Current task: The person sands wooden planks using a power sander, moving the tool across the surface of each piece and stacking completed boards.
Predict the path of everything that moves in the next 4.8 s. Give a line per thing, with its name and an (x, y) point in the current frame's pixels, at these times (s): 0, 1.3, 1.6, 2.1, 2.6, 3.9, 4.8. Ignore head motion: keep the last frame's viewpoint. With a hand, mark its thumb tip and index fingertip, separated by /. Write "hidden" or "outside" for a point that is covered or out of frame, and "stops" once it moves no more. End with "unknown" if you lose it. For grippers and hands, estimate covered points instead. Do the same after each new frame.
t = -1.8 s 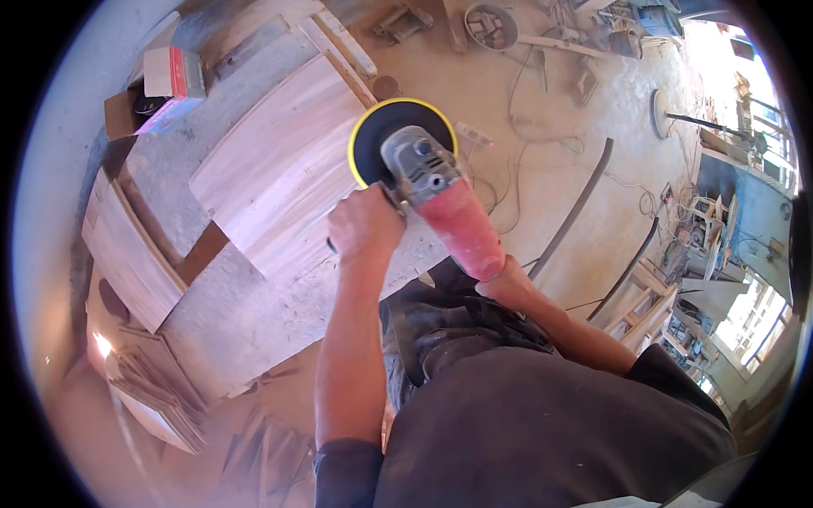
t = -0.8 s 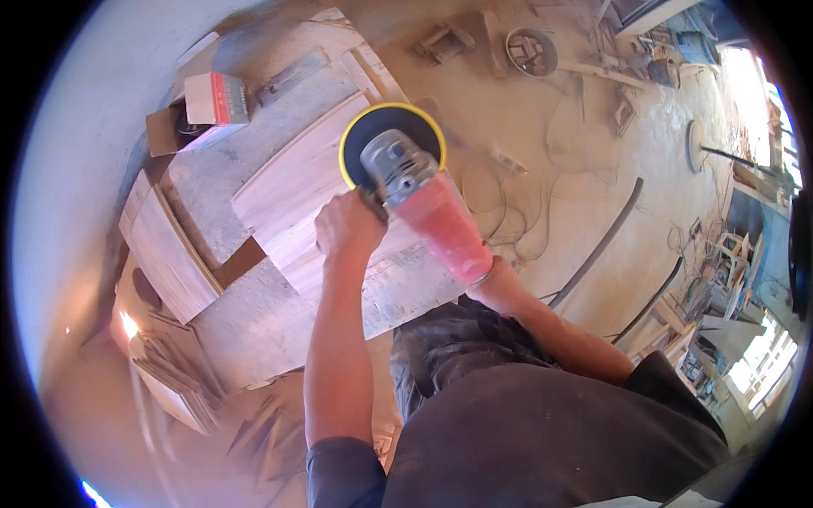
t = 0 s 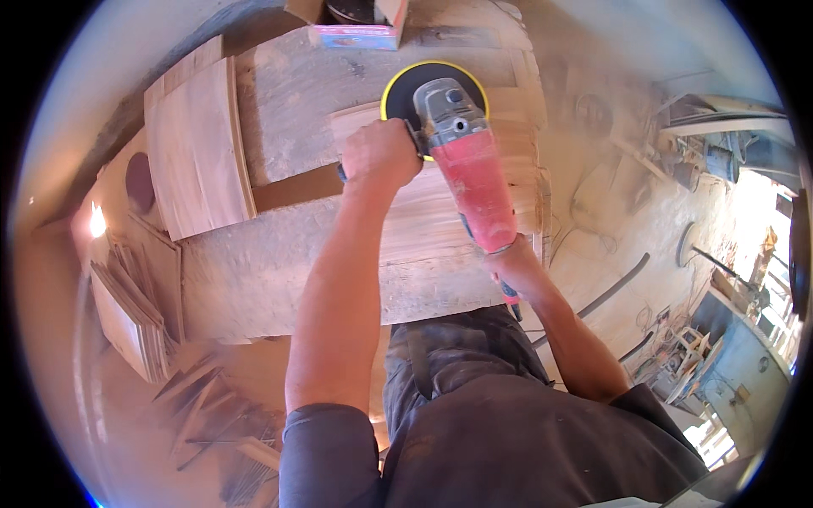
red power sander with yellow-rimmed disc: (462, 150) (460, 232) (437, 231) (460, 250) (453, 254) (545, 280) (555, 274)
left hand: (403, 154)/(394, 147) (405, 250)/(402, 245) (383, 252)/(383, 249) (407, 274)/(407, 271) (406, 283)/(404, 276) (504, 284)/(499, 281) (513, 273)/(509, 270)
right hand: (485, 260)/(492, 261) (503, 315)/(508, 311) (492, 311)/(500, 309) (509, 326)/(513, 317) (510, 325)/(511, 310) (547, 349)/(551, 340) (550, 344)/(552, 344)

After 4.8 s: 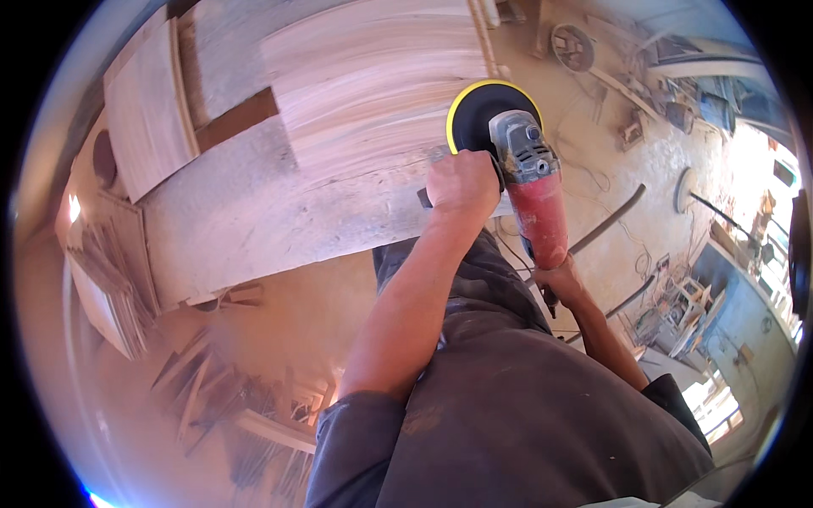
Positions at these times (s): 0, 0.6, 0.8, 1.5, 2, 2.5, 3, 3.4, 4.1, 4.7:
red power sander with yellow-rimmed disc: (530, 184) (393, 182) (424, 186) (487, 196) (403, 151) (506, 149) (498, 146) (457, 138) (461, 126) (466, 87)
left hand: (475, 179)/(473, 178) (342, 208)/(336, 206) (363, 211)/(361, 208) (439, 196)/(431, 194) (366, 161)/(358, 154) (455, 137)/(445, 132) (445, 125)/(436, 122) (399, 126)/(393, 124) (408, 123)/(397, 120) (423, 83)/(409, 81)
right hand: (535, 271)/(538, 272) (463, 261)/(462, 243) (482, 265)/(483, 250) (503, 285)/(507, 270) (468, 246)/(464, 235) (507, 254)/(504, 241) (488, 248)/(491, 244) (468, 245)/(468, 229) (487, 239)/(485, 230) (507, 192)/(498, 180)

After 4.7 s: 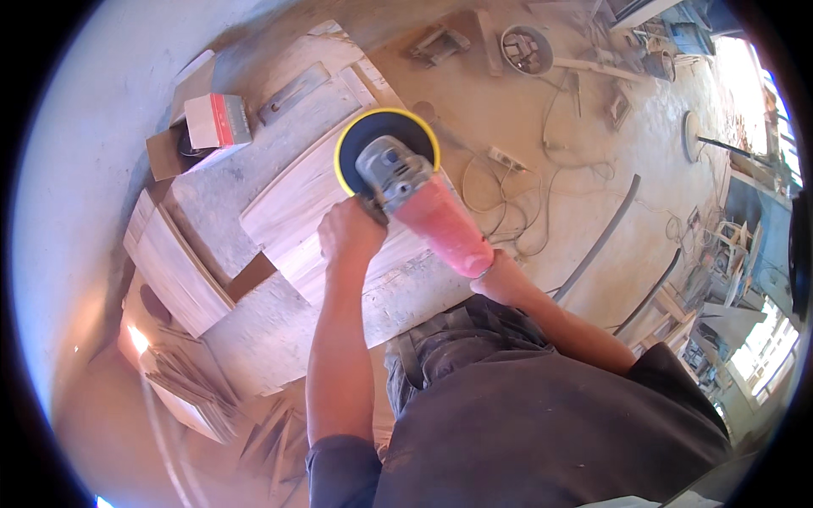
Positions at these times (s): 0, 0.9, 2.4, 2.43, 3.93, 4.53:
red power sander with yellow-rimmed disc: (414, 198) (405, 163) (385, 267) (398, 262) (481, 236) (386, 242)
left hand: (374, 218)/(364, 216) (349, 187)/(345, 183) (351, 293)/(343, 287) (358, 287)/(353, 282) (433, 258)/(428, 251) (347, 266)/(344, 263)
right hand: (476, 278)/(470, 265) (459, 261)/(466, 257) (450, 324)/(454, 309) (457, 323)/(462, 309) (510, 316)/(516, 310) (454, 305)/(455, 296)

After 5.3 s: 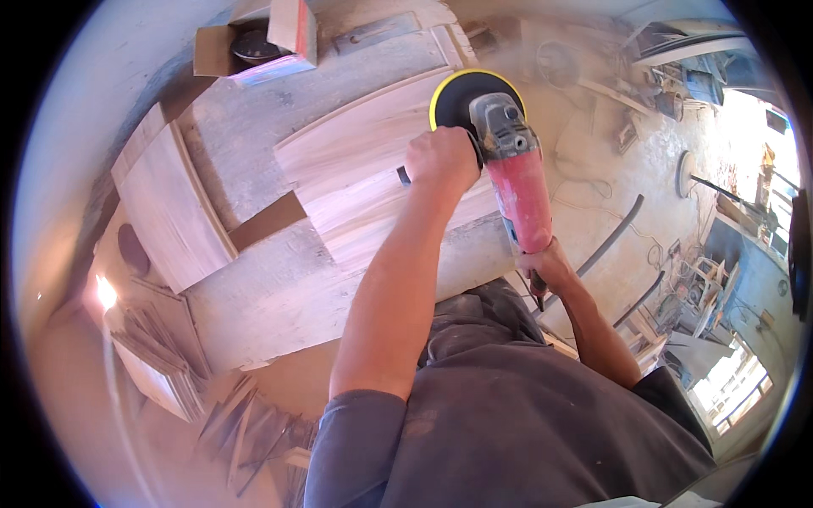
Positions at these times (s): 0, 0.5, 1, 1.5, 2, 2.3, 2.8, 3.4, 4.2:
red power sander with yellow-rimmed disc: (512, 159) (360, 187) (318, 341) (341, 366) (338, 366) (328, 365) (319, 357) (310, 359) (344, 258)
light wooden panel: (387, 168) (387, 168) (387, 168) (395, 203) (406, 225) (372, 225) (377, 176) (382, 158) (384, 159)
left hand: (458, 158)/(452, 156) (325, 212)/(315, 208) (302, 383)/(299, 380) (340, 407)/(338, 405) (340, 407)/(337, 405) (333, 406)/(328, 403) (321, 400)/(316, 395) (311, 400)/(305, 394) (307, 292)/(304, 283)
right hand: (518, 259)/(525, 261) (441, 264)/(440, 252) (388, 273)/(381, 228) (389, 172)/(372, 120) (415, 194)/(401, 173) (406, 233)/(372, 214) (391, 235)/(372, 215) (339, 259)/(315, 247) (417, 316)/(408, 286)

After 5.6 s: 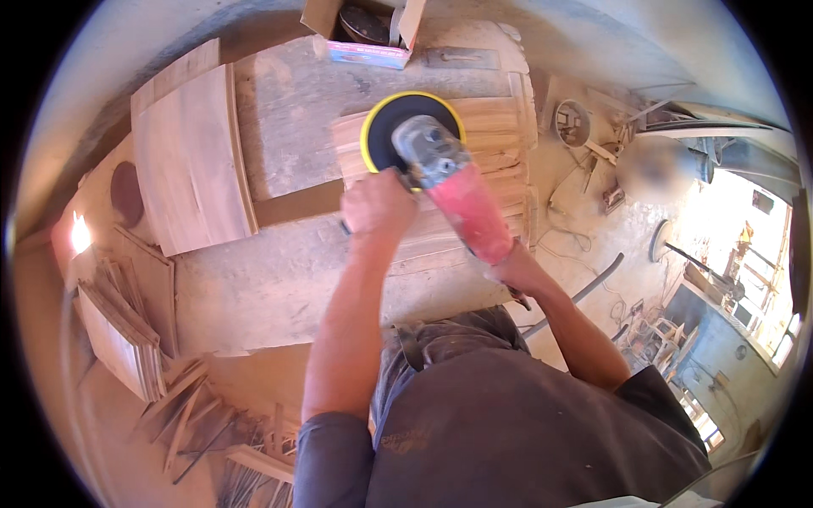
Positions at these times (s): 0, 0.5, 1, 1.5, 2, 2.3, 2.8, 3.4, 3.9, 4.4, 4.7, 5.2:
red power sander with yellow-rimmed disc: (448, 178) (440, 174) (449, 180) (462, 188) (499, 202) (492, 173) (426, 169) (534, 181) (518, 166) (432, 161) (398, 162) (384, 181)
left hand: (400, 194)/(390, 190) (381, 182)/(378, 182) (412, 182)/(402, 176) (435, 188)/(422, 182) (468, 193)/(457, 187) (460, 169)/(448, 163) (387, 176)/(376, 169) (493, 164)/(480, 158) (480, 156)/(468, 152) (388, 170)/(376, 170) (354, 186)/(345, 185) (353, 198)/(339, 196)
right hand: (491, 270)/(493, 266) (473, 273)/(476, 270) (480, 276)/(480, 268) (497, 279)/(495, 264) (510, 286)/(509, 270) (506, 272)/(503, 262) (477, 262)/(472, 254) (517, 277)/(516, 275) (511, 268)/(513, 268) (479, 260)/(476, 255) (470, 255)/(466, 255) (459, 264)/(454, 255)

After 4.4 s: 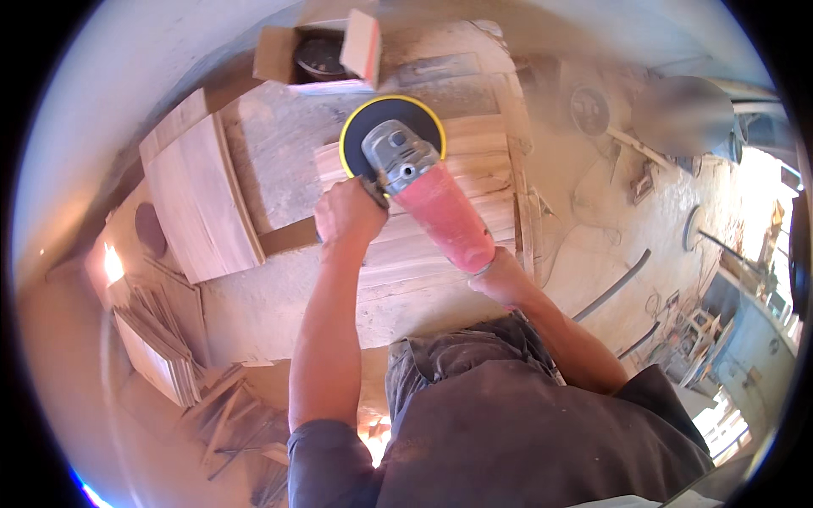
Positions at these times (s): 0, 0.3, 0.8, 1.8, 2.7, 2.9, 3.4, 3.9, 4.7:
red power sander with yellow-rimmed disc: (419, 182) (385, 187) (375, 206) (502, 243) (528, 254) (487, 252) (452, 260) (458, 280) (481, 287)
left hand: (373, 198)/(364, 197) (344, 216)/(337, 214) (345, 227)/(333, 225) (470, 243)/(457, 233) (481, 258)/(475, 252) (440, 266)/(434, 260) (395, 282)/(396, 278) (409, 302)/(404, 296) (445, 301)/(435, 295)
right hand: (476, 278)/(476, 271) (464, 275)/(463, 273) (457, 282)/(455, 271) (519, 322)/(518, 311) (530, 332)/(533, 328) (510, 331)/(513, 325) (487, 335)/(489, 322) (494, 346)/(498, 329) (515, 352)/(513, 339)

